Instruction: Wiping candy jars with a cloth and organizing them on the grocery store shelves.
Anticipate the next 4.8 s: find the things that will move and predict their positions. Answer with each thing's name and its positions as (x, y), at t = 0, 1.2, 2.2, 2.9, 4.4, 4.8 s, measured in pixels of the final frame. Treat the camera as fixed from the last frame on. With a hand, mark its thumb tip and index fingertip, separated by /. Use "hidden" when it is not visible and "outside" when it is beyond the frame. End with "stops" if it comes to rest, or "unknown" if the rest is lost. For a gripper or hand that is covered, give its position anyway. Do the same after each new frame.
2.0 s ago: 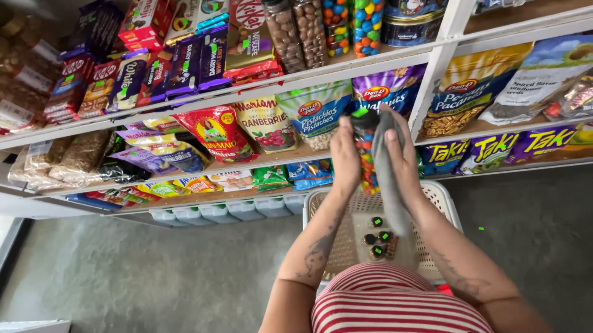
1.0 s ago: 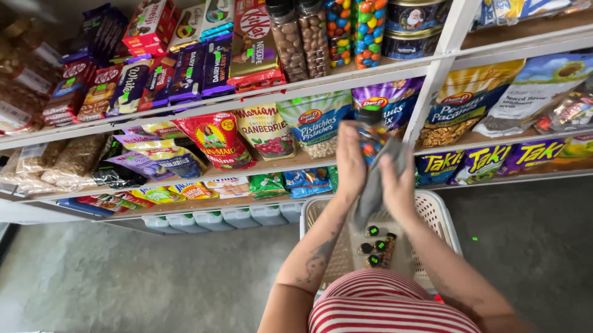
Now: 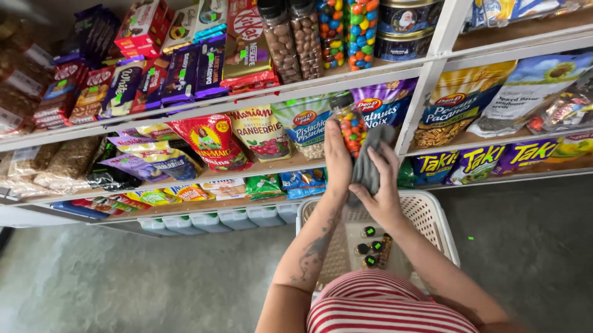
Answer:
black-lidded jar of colorful candies: (352, 130) (367, 147) (359, 147) (359, 144) (354, 129) (358, 141)
gray cloth: (368, 165) (385, 142) (376, 149) (371, 174) (369, 155) (375, 148)
left hand: (333, 124)/(347, 113) (357, 124)/(367, 126) (339, 121)/(359, 133) (344, 124)/(355, 124) (337, 127)/(354, 118) (347, 125)/(354, 116)
right hand: (353, 182)/(372, 147) (381, 139)/(381, 127) (377, 143)/(375, 141) (367, 181)/(368, 165) (364, 157)/(365, 148) (374, 147)/(380, 131)

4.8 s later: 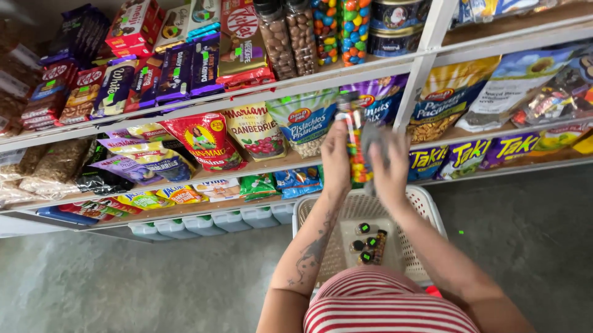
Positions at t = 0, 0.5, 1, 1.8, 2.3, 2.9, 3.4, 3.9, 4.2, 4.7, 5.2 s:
black-lidded jar of colorful candies: (355, 141) (357, 142) (366, 152) (375, 148) (355, 130) (354, 125) (359, 141) (380, 149) (362, 144) (364, 147) (373, 146)
gray cloth: (372, 148) (373, 144) (379, 135) (392, 130) (372, 166) (367, 159) (372, 170) (400, 142) (378, 161) (375, 194) (397, 132)
left hand: (345, 125)/(350, 117) (353, 125)/(356, 117) (359, 133)/(364, 129) (382, 137)/(372, 121) (346, 122)/(353, 120) (338, 122)/(341, 116) (352, 138)/(358, 125) (378, 163)/(374, 134) (346, 138)/(355, 123) (356, 133)/(356, 122) (379, 132)/(371, 122)
right hand: (371, 147)/(377, 131) (370, 141)/(373, 131) (368, 133)/(370, 123) (391, 126)/(388, 120) (373, 161)/(371, 151) (363, 162)/(366, 141) (382, 141)/(369, 135) (382, 118)/(388, 109) (382, 133)/(380, 126) (381, 143)/(376, 129) (393, 115)/(404, 102)

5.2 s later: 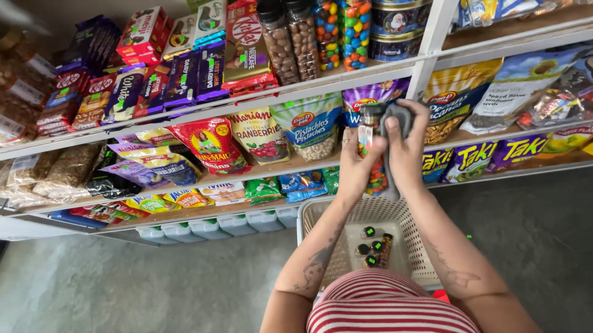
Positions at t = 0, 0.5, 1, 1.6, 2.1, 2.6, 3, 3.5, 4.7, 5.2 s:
black-lidded jar of colorful candies: (372, 148) (370, 148) (352, 140) (343, 164) (346, 149) (362, 133) (395, 125) (376, 126) (351, 126) (351, 142)
gray cloth: (395, 134) (385, 179) (368, 151) (352, 201) (358, 162) (378, 163) (410, 132) (397, 168) (360, 174) (356, 118)
left hand: (377, 135)/(370, 125) (355, 136)/(366, 125) (341, 143)/(351, 135) (342, 159)/(342, 142) (333, 145)/(342, 142) (350, 126)/(356, 119) (379, 133)/(390, 125) (351, 118)/(362, 107) (330, 118)/(344, 110) (333, 119)/(349, 116)
right hand: (391, 117)/(401, 105) (394, 139)/(390, 136) (355, 150)/(372, 127) (358, 150)/(345, 153) (358, 145)/(356, 129) (370, 160)/(386, 140) (398, 138)/(407, 127) (399, 151)/(408, 137) (364, 112)/(369, 106) (349, 122)/(351, 104)

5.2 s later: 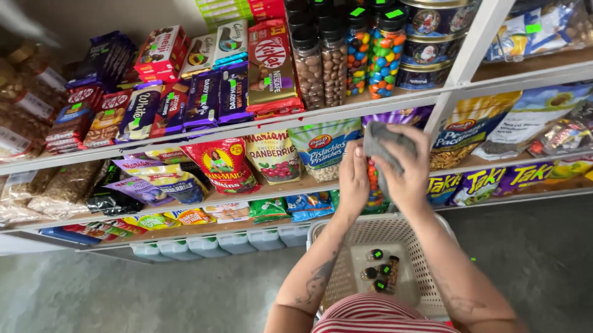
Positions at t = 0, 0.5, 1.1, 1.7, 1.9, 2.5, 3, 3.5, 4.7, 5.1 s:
black-lidded jar of colorful candies: (373, 171) (361, 153) (366, 154) (378, 152) (353, 138) (352, 143) (357, 150) (359, 155) (369, 138) (348, 139)
gray cloth: (382, 148) (382, 169) (384, 188) (386, 185) (373, 183) (376, 172) (376, 172) (380, 167) (381, 162) (372, 181)
left hand: (357, 148)/(372, 145) (340, 134)/(356, 129) (340, 141)/(364, 134) (361, 148)/(375, 143) (331, 136)/(350, 121) (342, 136)/(354, 128) (340, 153)/(355, 135) (343, 148)/(346, 135) (357, 135)/(360, 126) (328, 130)/(339, 120)
right hand: (374, 151)/(378, 135) (376, 161)/(377, 149) (384, 151)/(379, 134) (402, 143)/(395, 134) (363, 175)/(372, 160) (378, 158)/(382, 141) (377, 161)/(372, 153) (382, 146)/(379, 135) (379, 147)/(386, 120) (360, 172)/(372, 150)

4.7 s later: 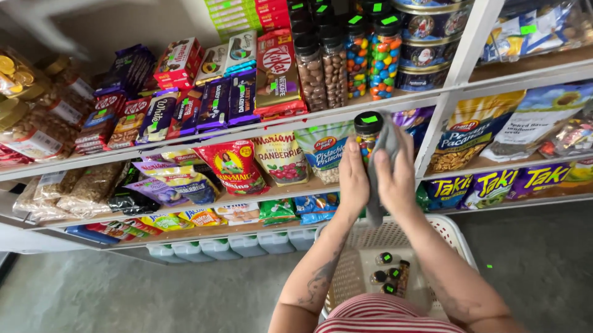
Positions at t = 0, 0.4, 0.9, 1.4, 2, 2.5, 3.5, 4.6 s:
black-lidded jar of colorful candies: (368, 143) (349, 145) (363, 143) (352, 142) (369, 151) (372, 157) (360, 148) (373, 146)
gray cloth: (380, 166) (373, 186) (381, 178) (380, 197) (386, 149) (390, 166) (378, 175) (376, 181)
left hand: (356, 140)/(360, 132) (328, 135)/(340, 126) (351, 146)/(352, 128) (342, 149)/(333, 131) (357, 156)/(359, 146) (360, 153)/(362, 135) (352, 146)/(351, 131) (358, 153)/(371, 148)
right hand: (377, 151)/(384, 126) (361, 177)/(373, 156) (381, 140)/(371, 128) (382, 166)/(384, 164) (370, 158)/(371, 147) (387, 144)/(386, 139) (365, 176)/(384, 146) (392, 153)/(391, 116)

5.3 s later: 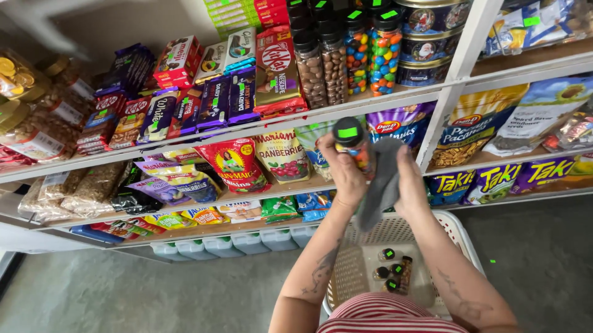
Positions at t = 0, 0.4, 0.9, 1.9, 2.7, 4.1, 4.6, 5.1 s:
black-lidded jar of colorful candies: (353, 150) (367, 138) (377, 69) (363, 56) (359, 54) (358, 49) (357, 48) hidden
gray cloth: (380, 183) (382, 182) (394, 99) (374, 109) (370, 110) hidden hidden (422, 173)
left hand: (340, 158)/(339, 133) (353, 143)/(349, 121) (376, 97)/(362, 67) (361, 86)/(349, 78) (354, 97)/(358, 85) (364, 97)/(356, 79) (365, 92)/(356, 68) (408, 191)/(420, 176)
right hand: (389, 150)/(382, 148) (369, 175)/(378, 148) (372, 102)/(386, 76) (369, 90)/(380, 87) (369, 99)/(371, 90) (366, 105)/(364, 86) (371, 114)/(369, 95) (423, 172)/(423, 163)

